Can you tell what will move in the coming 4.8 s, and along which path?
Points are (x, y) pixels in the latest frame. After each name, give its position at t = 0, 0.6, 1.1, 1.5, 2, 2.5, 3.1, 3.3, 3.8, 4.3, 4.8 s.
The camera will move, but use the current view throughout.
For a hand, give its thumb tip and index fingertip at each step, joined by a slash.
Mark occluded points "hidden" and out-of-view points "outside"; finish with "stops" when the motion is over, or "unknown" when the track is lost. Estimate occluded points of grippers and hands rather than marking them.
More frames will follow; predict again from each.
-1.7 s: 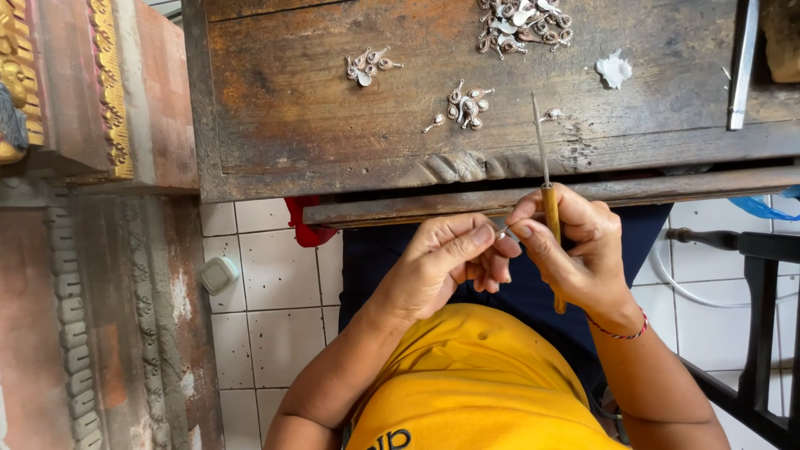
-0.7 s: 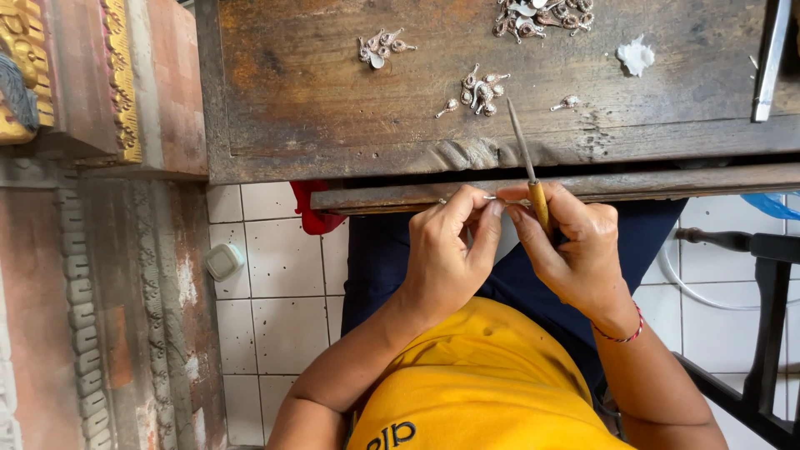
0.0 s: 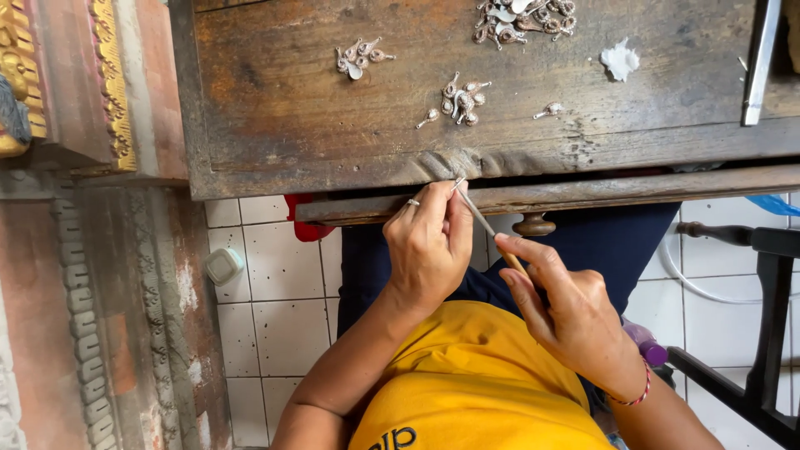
needle file with wooden handle: (501, 244) (498, 236) (485, 215) (514, 232) (481, 205) (496, 229) (485, 214) (492, 225) (525, 204) (504, 240) (502, 239)
right hand: (509, 277)/(503, 240) (510, 276)/(502, 239) (498, 249)/(489, 216) (520, 266)/(514, 232) (491, 242)/(483, 206) (507, 269)/(493, 229) (496, 248)/(487, 217) (501, 264)/(491, 226) (535, 236)/(534, 193) (513, 276)/(505, 238) (515, 275)/(502, 238)

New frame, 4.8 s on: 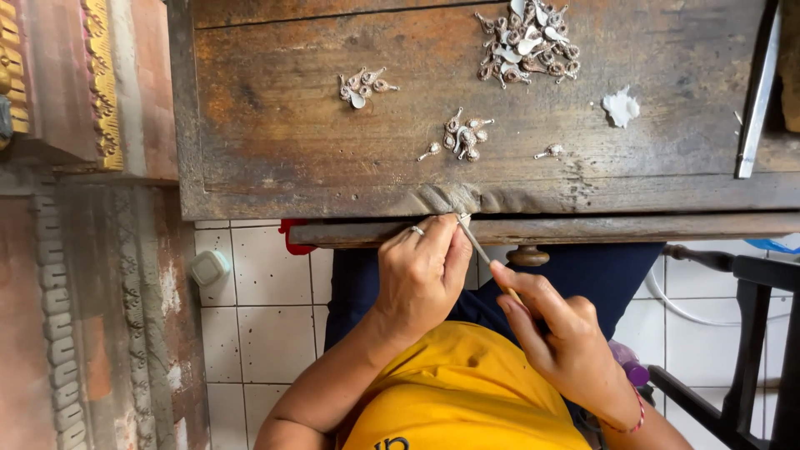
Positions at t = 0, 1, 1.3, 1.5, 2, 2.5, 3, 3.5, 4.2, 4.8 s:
needle file with wooden handle: (495, 270) (476, 239) (501, 274) (482, 257) (475, 244) (515, 235) (548, 274) (548, 280) (551, 249) (497, 235)
small silver jewelry piece: (464, 219) (462, 218) (462, 217) (463, 219) (460, 217) (460, 222) (501, 250) (505, 251) (495, 247) (458, 220)
left hand: (457, 228)/(457, 232) (458, 224)/(459, 224) (458, 224)/(460, 228) (454, 225)/(456, 231) (453, 223)/(457, 225) (457, 227)/(465, 242) (500, 260)/(495, 250) (504, 266)/(507, 238) (488, 259)/(490, 252) (458, 227)/(456, 222)
right hand: (507, 307)/(496, 270) (489, 276)/(479, 238) (511, 316)/(504, 273) (492, 297)/(484, 258) (485, 282)/(477, 245) (508, 250)/(504, 214) (506, 259)/(508, 252) (518, 256)/(511, 250) (511, 247)/(504, 230) (490, 268)/(503, 219)

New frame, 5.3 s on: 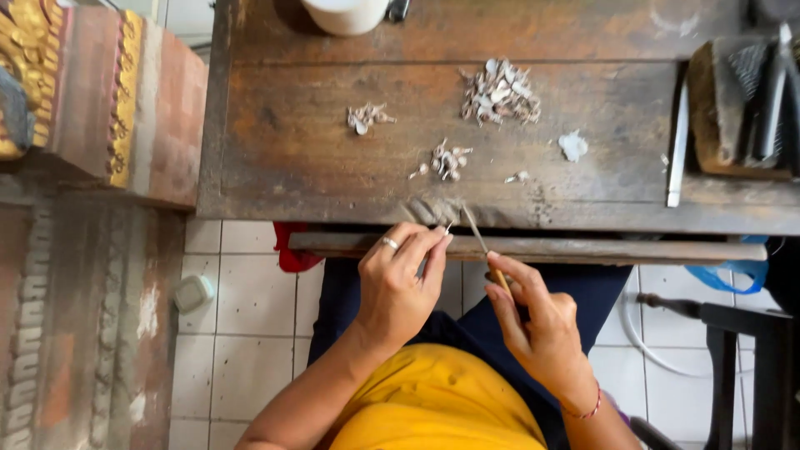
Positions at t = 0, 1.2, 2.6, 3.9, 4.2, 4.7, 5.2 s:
needle file with wooden handle: (491, 261) (469, 250) (463, 238) (490, 267) (480, 254) (484, 258) (526, 236)
small silver jewelry piece: (448, 229) (442, 231) (444, 229) (444, 229) (446, 233) (450, 240) (454, 247)
left hand: (443, 235)/(443, 235) (446, 231)/(444, 242) (449, 233)/(446, 234) (441, 230)/(441, 253) (442, 229)/(441, 256) (440, 228)/(441, 255) (445, 254)/(440, 269)
right hand: (493, 291)/(495, 256) (485, 272)/(468, 250) (483, 268)/(467, 240) (499, 299)/(489, 269) (489, 286)/(480, 254) (492, 291)/(482, 257) (506, 259)/(525, 216)

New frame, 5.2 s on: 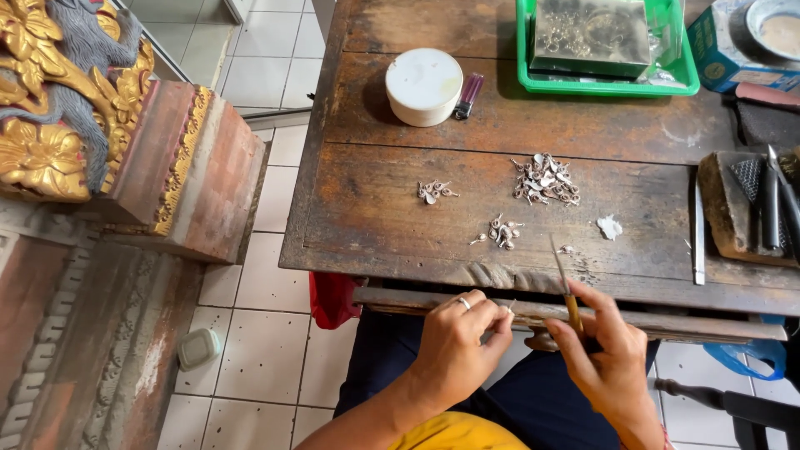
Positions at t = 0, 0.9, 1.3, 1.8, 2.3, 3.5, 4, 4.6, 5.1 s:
needle file with wooden handle: (571, 301) (564, 314) (556, 310) (535, 343) (516, 319) (555, 314) (516, 330) (539, 308) (568, 325)
small silver jewelry piece: (510, 306) (523, 315) (519, 318) (502, 289) (503, 289) (503, 294) (499, 292) (499, 291) (514, 327)
left hand: (501, 313)/(497, 326) (520, 325)/(516, 324) (520, 321)/(518, 317) (502, 298)/(500, 290) (502, 293)/(505, 293) (501, 303)/(496, 303) (499, 296)/(501, 298) (497, 299)/(495, 301) (511, 338)/(508, 338)
right hand: (553, 321)/(570, 283) (534, 317)/(531, 309) (528, 316)/(526, 312) (541, 371)/(539, 341) (528, 342)/(519, 316) (560, 341)/(562, 309) (527, 366)/(519, 333) (532, 323)/(533, 292) (538, 327)/(536, 312)

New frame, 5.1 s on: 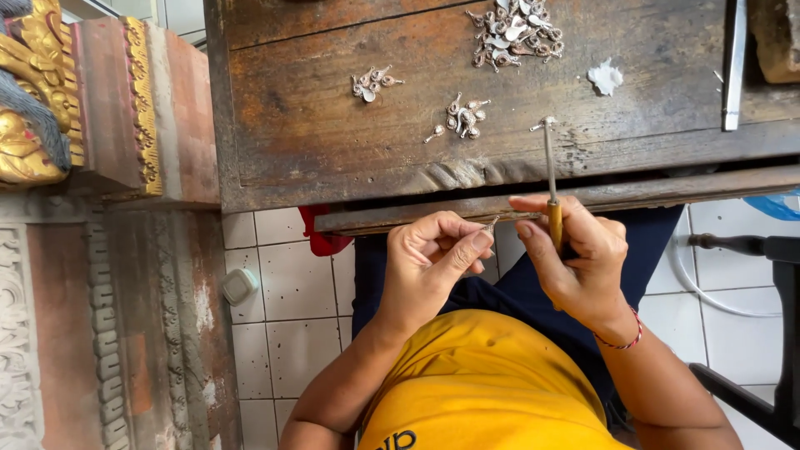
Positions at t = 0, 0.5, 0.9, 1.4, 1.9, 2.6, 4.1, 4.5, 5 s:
needle file with wooden handle: (554, 211) (541, 208) (547, 187) (556, 185) (529, 220) (512, 218) (693, 66) (717, 78) (709, 116)
small silver jewelry piece: (491, 225) (500, 219) (506, 213) (489, 185) (475, 185) (473, 188) (521, 117) stops
left hand: (487, 239)/(486, 238) (497, 227)/(499, 224) (503, 219)/(498, 224) (483, 192)/(493, 198) (469, 194)/(477, 206) (472, 195)/(469, 206) (479, 51)/(478, 39) (452, 37)/(431, 18) (420, 68)/(428, 77)
right hand: (519, 220)/(515, 203) (514, 222)/(511, 221) (516, 205)/(512, 221) (543, 205)/(556, 153) (543, 243)/(530, 214) (533, 244)/(511, 219) (692, 85)/(712, 55) (688, 100)/(717, 64) (682, 111)/(706, 77)

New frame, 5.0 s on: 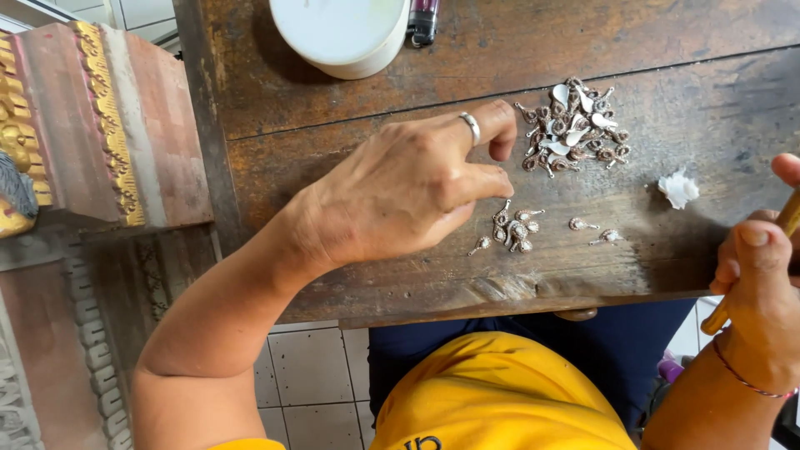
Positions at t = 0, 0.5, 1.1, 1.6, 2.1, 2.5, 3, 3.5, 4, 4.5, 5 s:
needle file with wooden handle: (788, 219) (790, 204) (780, 198) (771, 213) (773, 213) (769, 217) (767, 221) (700, 307) (771, 216) (787, 253) (784, 245)
small silver jewelry piece: (502, 215) (506, 213) (511, 211) (506, 203) (508, 194) (511, 198) (513, 199) (518, 205) (535, 208) (556, 202) (546, 218)
left hand: (471, 180)/(483, 194) (514, 208)/(507, 226) (506, 180)/(487, 190) (509, 221)/(491, 196) (503, 205)/(502, 186) (502, 205)/(495, 195) (501, 205)/(496, 195) (510, 214)/(494, 196) (525, 241)/(525, 232) (549, 205)/(550, 192) (539, 220)/(538, 210)
right hand: (761, 217)/(780, 164) (746, 208)/(759, 165) (720, 197)/(733, 161) (720, 212)/(726, 169) (721, 211)/(726, 171) (723, 213)/(727, 171) (725, 213)/(729, 168) (727, 208)/(728, 169) (700, 214)/(688, 200) (752, 214)/(731, 196) (749, 210)/(727, 194)

